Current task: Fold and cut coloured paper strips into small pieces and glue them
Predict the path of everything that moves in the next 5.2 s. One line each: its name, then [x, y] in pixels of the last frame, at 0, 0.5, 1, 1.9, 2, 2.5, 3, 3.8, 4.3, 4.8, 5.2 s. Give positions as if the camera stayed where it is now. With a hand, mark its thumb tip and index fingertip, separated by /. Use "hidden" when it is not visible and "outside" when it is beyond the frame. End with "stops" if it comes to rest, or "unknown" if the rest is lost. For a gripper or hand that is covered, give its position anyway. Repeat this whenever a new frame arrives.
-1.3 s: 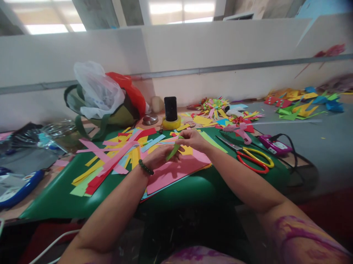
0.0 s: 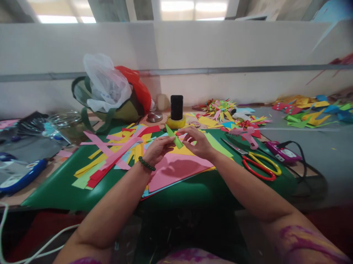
left hand: [178, 137]/[174, 140] [180, 141]/[174, 144] [180, 141]/[176, 140] [182, 142]/[179, 141] [182, 142]/[178, 141] [179, 140]/[179, 136] [180, 138]/[180, 141] [184, 142]/[181, 144] [183, 142]/[179, 146] [183, 141]/[180, 143] [174, 133]/[174, 137]
right hand: [183, 142]/[177, 136] [179, 144]/[175, 149] [177, 140]/[180, 141] [177, 139]/[182, 134] [177, 138]/[181, 133] [179, 143]/[180, 132] [181, 147]/[179, 132] [181, 146]/[180, 134] [179, 146]/[178, 135] [182, 146]/[179, 134] [187, 136]/[184, 138]

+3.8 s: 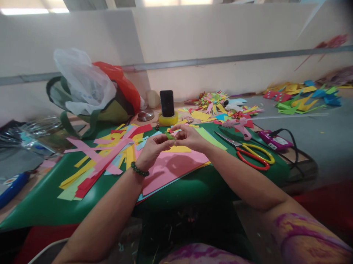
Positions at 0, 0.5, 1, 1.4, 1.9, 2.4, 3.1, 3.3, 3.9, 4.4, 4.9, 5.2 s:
left hand: [175, 140]/[173, 142] [175, 141]/[171, 144] [173, 139]/[172, 142] [164, 132]/[164, 136] [171, 135]/[169, 129] [171, 135]/[169, 136] [176, 138]/[173, 139] [175, 138]/[173, 139] [175, 139]/[173, 139] [167, 133]/[164, 138] [168, 138]/[163, 140] [173, 142]/[166, 145]
right hand: [173, 145]/[171, 132] [171, 144]/[170, 133] [174, 144]/[170, 132] [178, 134]/[176, 135] [173, 137]/[174, 126] [174, 137]/[174, 128] [172, 140]/[175, 134] [172, 140]/[176, 134] [172, 143]/[175, 134] [173, 142]/[175, 132] [177, 142]/[171, 136] [172, 148]/[169, 151]

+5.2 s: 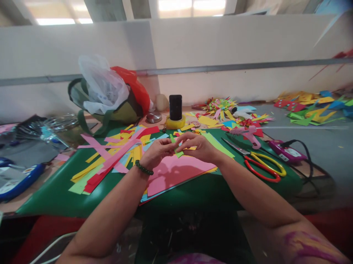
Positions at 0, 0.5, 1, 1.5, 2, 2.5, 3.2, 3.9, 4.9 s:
left hand: [181, 145]/[174, 147] [182, 142]/[179, 146] [181, 142]/[178, 142] [181, 140]/[176, 143] [181, 140]/[176, 143] [180, 140]/[177, 142] [183, 143]/[181, 142] [183, 144]/[181, 146] [185, 144]/[180, 150]
right hand: [179, 151]/[176, 154] [178, 145]/[180, 142] [179, 140]/[182, 137] [178, 143]/[180, 136] [177, 145]/[178, 139] [179, 149]/[176, 140] [180, 148]/[180, 148] [177, 140]/[180, 145] [179, 140]/[181, 136]

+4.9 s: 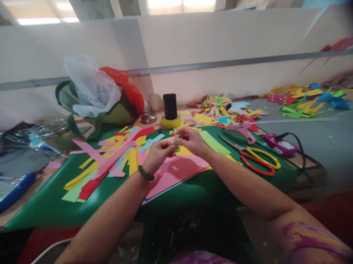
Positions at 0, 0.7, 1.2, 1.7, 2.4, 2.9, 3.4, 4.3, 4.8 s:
left hand: [181, 144]/[176, 150] [178, 145]/[172, 145] [177, 145]/[173, 145] [174, 143]/[171, 144] [179, 148]/[176, 148] [178, 147]/[176, 148] [179, 148]/[174, 149] [180, 149]/[176, 152] [176, 144]/[169, 143]
right hand: [174, 140]/[176, 135] [216, 139]/[213, 139] [257, 161]/[251, 149] unknown

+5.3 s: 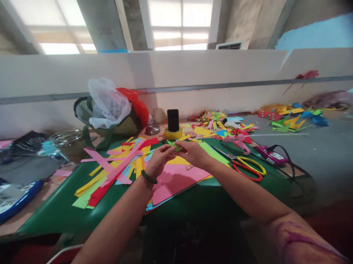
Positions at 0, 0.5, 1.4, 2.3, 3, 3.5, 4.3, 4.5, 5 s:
left hand: [178, 148]/[174, 149] [182, 150]/[176, 153] [178, 145]/[182, 150] [184, 151]/[182, 149] [176, 145]/[177, 145] [185, 155]/[184, 158] [184, 155]/[184, 160] [185, 157]/[185, 159] [186, 158]/[183, 160]
right hand: [175, 152]/[172, 146] [181, 154]/[179, 147] [182, 154]/[181, 144] [179, 155]/[178, 149] [186, 148]/[187, 148] [182, 150]/[181, 151] [184, 152]/[181, 145] stops

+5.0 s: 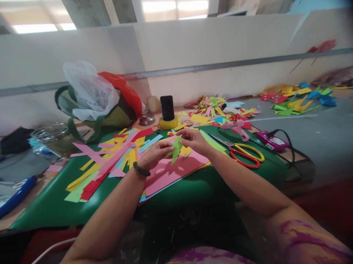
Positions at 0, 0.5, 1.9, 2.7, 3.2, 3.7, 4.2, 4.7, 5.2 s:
left hand: [178, 149]/[176, 151] [177, 148]/[176, 149] [175, 147]/[173, 149] [171, 142]/[167, 141] [171, 140]/[168, 143] [175, 149]/[171, 150] stops
right hand: [178, 142]/[176, 137] [178, 139]/[180, 136] [179, 137]/[180, 133] [177, 143]/[178, 133] [177, 146]/[176, 138] [180, 146]/[176, 135] [198, 137]/[198, 134] [239, 157]/[233, 148] [240, 154]/[237, 144]

